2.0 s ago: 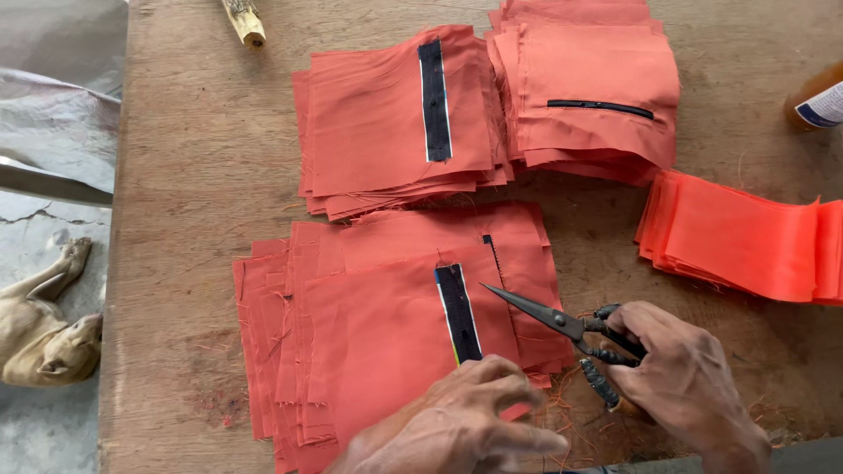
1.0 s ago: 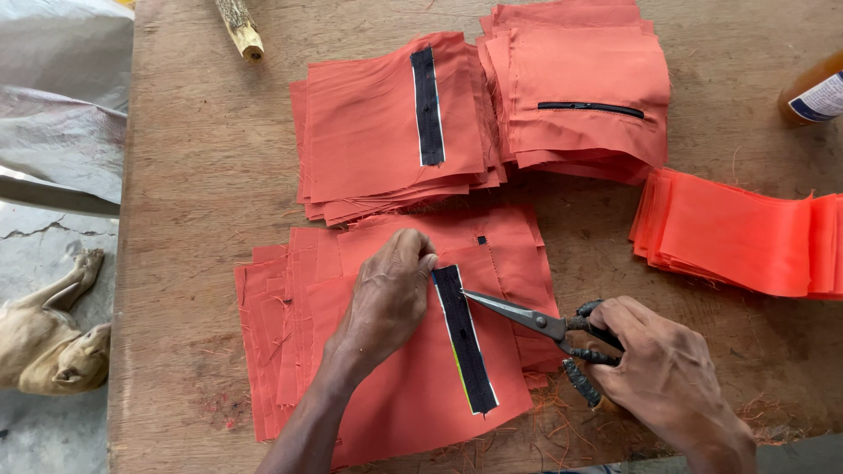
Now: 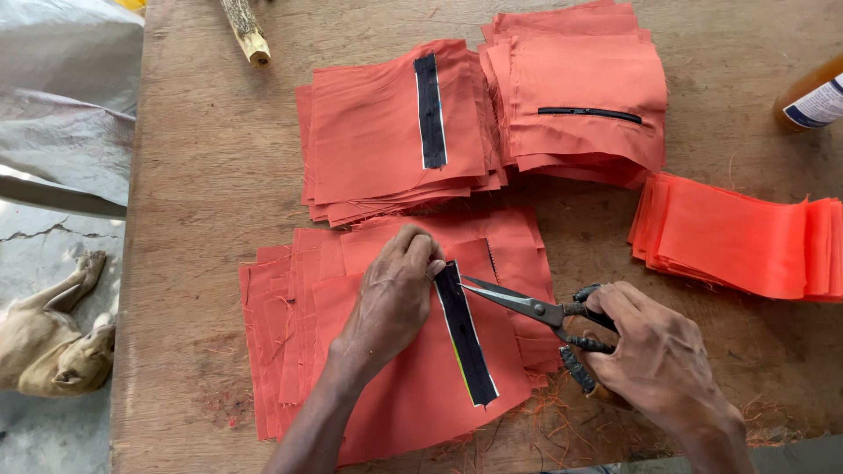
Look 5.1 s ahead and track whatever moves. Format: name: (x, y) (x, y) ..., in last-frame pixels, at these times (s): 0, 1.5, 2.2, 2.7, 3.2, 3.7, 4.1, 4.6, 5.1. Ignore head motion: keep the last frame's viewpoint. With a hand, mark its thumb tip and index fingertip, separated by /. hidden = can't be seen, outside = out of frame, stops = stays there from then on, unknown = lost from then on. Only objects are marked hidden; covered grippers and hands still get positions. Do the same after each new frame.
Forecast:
large black metal scissors: (544, 311) (580, 314) (584, 323) (572, 330) (571, 336) (575, 322) (577, 314) (610, 332) (598, 345)
red fabric panel with black zipper: (421, 353) (424, 352) (430, 352) (399, 217) (402, 117) (393, 117) stops
red fabric panel with black zipper: (454, 230) (454, 230) (454, 230) (454, 230) (454, 230) (454, 230) (454, 230) (444, 295) (447, 296)
left hand: (439, 262)/(429, 266) outside/(626, 462) (428, 289)/(420, 277) (375, 112)/(379, 99) (418, 36)/(423, 18) (576, 371)/(623, 373) unknown
right hand: (577, 345)/(591, 306) (611, 356)/(634, 327) (604, 347)/(629, 330) (598, 337)/(619, 340) (596, 338)/(617, 343) (596, 343)/(615, 326) (592, 344)/(610, 322) (630, 365)/(656, 339) (648, 395)/(653, 345)

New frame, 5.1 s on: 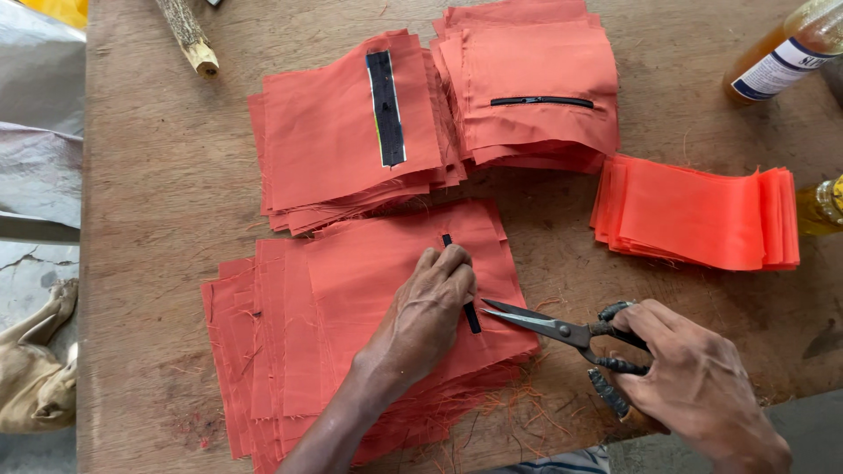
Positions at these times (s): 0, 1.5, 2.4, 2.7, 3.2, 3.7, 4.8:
large black metal scissors: (569, 332) (555, 323) (583, 329) (586, 335) (565, 346) (573, 334) (566, 316)
left hand: (448, 301)/(463, 296) (455, 292)/(463, 291) (481, 356)/(501, 337) (486, 322)/(485, 328) (485, 309)/(476, 315) (486, 343)/(496, 343) (412, 360)/(424, 343)
right hand: (619, 376)/(621, 326) (593, 351)/(600, 320) (615, 362)/(634, 333) (629, 376)/(639, 336) (610, 388)/(612, 341) (607, 366)/(621, 336) (593, 350)/(607, 322)

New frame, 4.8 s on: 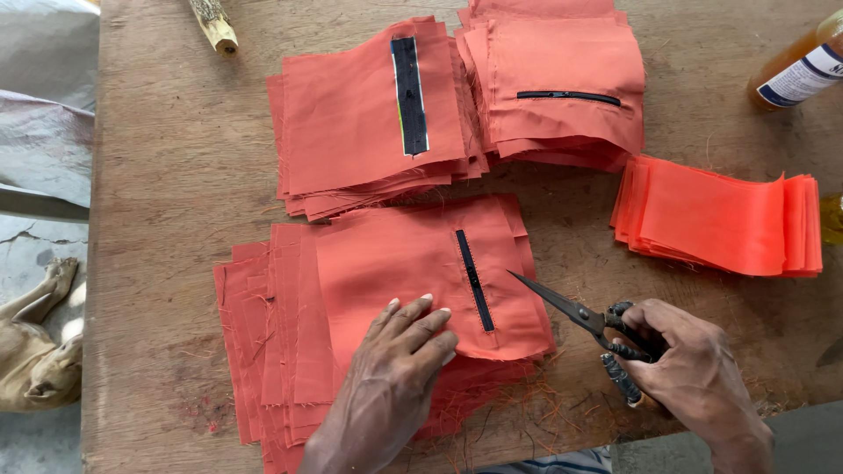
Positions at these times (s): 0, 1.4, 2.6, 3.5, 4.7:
large black metal scissors: (587, 317) (562, 338) (557, 321) (536, 297) (548, 320)
red fabric panel with black zipper: (428, 287) (401, 338) (400, 339) (410, 343) (407, 342)
left hand: (435, 355)/(447, 338) (450, 275)/(452, 269) (456, 271)/(451, 269) (447, 253)/(437, 254) (439, 323)/(445, 300)
right hand: (614, 353)/(630, 325) (596, 370)/(606, 328) (601, 361)/(605, 320) (574, 334)/(583, 291) (587, 351)/(595, 301)

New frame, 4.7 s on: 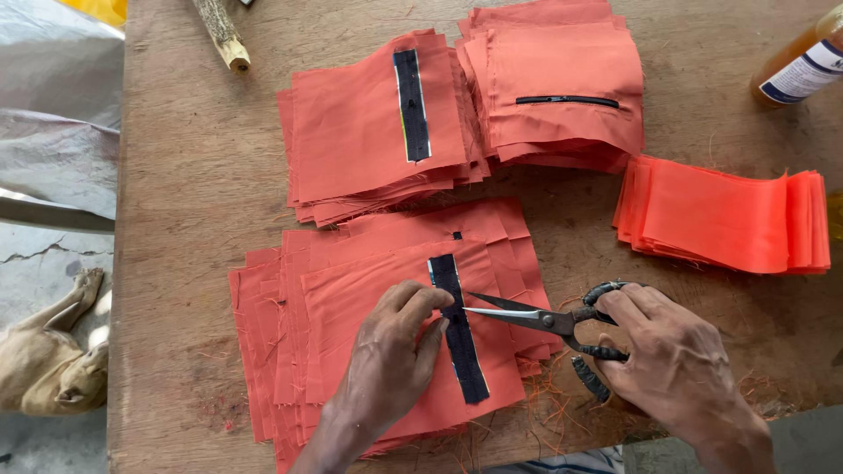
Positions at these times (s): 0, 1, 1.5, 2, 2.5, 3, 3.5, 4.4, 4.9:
large black metal scissors: (553, 321) (545, 316) (537, 309) (534, 308) (571, 294) (574, 304) (579, 315) (571, 313) (572, 318)
red fabric panel with black zipper: (411, 342) (410, 340) (414, 338) (413, 338) (405, 335) (417, 334) (411, 319) (375, 112) (380, 116)
red fabric panel with black zipper: (415, 229) (415, 229) (415, 229) (415, 229) (415, 229) (429, 210) (421, 207) (421, 271) (421, 271)
left hand: (443, 324)/(448, 301) (442, 288)/(436, 292) (447, 286)/(440, 288) (448, 285)/(439, 287) (529, 417)/(558, 392) (423, 272)/(419, 255) (418, 267)/(400, 258) (384, 11)/outside (448, 164)/(416, 104)
right hand: (593, 351)/(600, 302) (587, 349)/(588, 303) (572, 332)/(581, 303) (560, 324)/(581, 307) (590, 321)/(614, 300) (596, 321)/(616, 310) (600, 334)/(617, 320) (599, 325)/(613, 322) (598, 341)/(616, 330)

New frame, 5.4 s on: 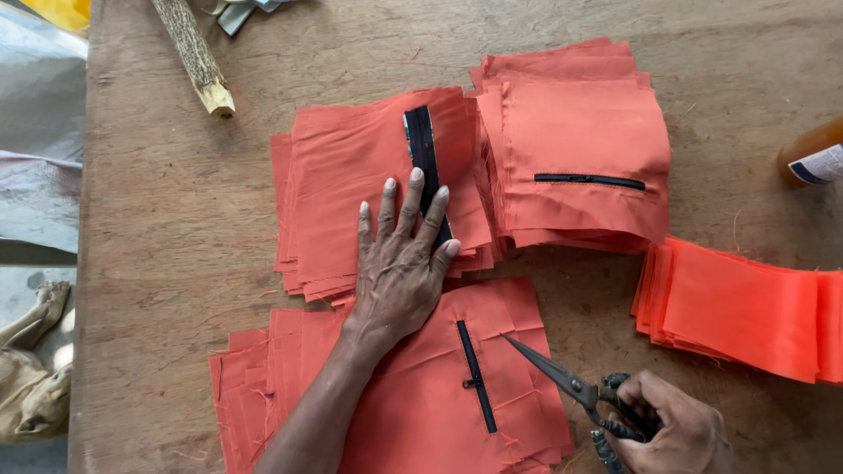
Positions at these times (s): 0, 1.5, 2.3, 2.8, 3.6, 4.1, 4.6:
large black metal scissors: (581, 388) (589, 428) (585, 424) (601, 420) (600, 435) (594, 436) (588, 433)
red fabric panel with black zipper: (435, 388) (429, 404) (427, 405) (431, 418) (435, 413) (435, 422) (435, 422)
left hand: (455, 244)/(441, 191) (505, 401)/(490, 402) (502, 400)/(489, 401) outside (495, 421)/(492, 428) (500, 416)/(490, 420) (503, 417)/(492, 419)
right hand: (602, 422)/(624, 403) outside/(644, 427) (629, 470)/(631, 422) (646, 470)/(657, 431) outside/(659, 448) outside/(648, 430) outside/(645, 439)

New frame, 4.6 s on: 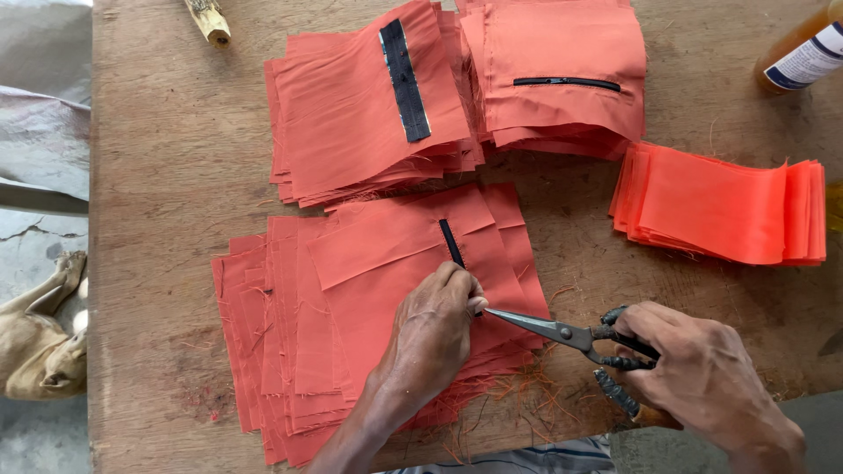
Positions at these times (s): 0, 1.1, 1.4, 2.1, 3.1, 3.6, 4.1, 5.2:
large black metal scissors: (570, 334) (564, 305) (567, 303) (568, 296) (528, 308) (524, 291) (523, 289) (509, 282)
red fabric panel with black zipper: (415, 290) (410, 283) (396, 264) (377, 321) (393, 323) stops
left hand: (483, 301)/(473, 305) (381, 245)/(371, 239) (372, 242)/(363, 229) (391, 417)/(405, 383) (419, 238)/(413, 238) stops
right hand: (613, 369)/(624, 335) (585, 330)/(608, 308) (592, 334)/(610, 310) (587, 332)/(605, 310) (561, 340)/(576, 311) (556, 323)/(574, 290) (557, 322)/(569, 286) (534, 315)/(554, 290)

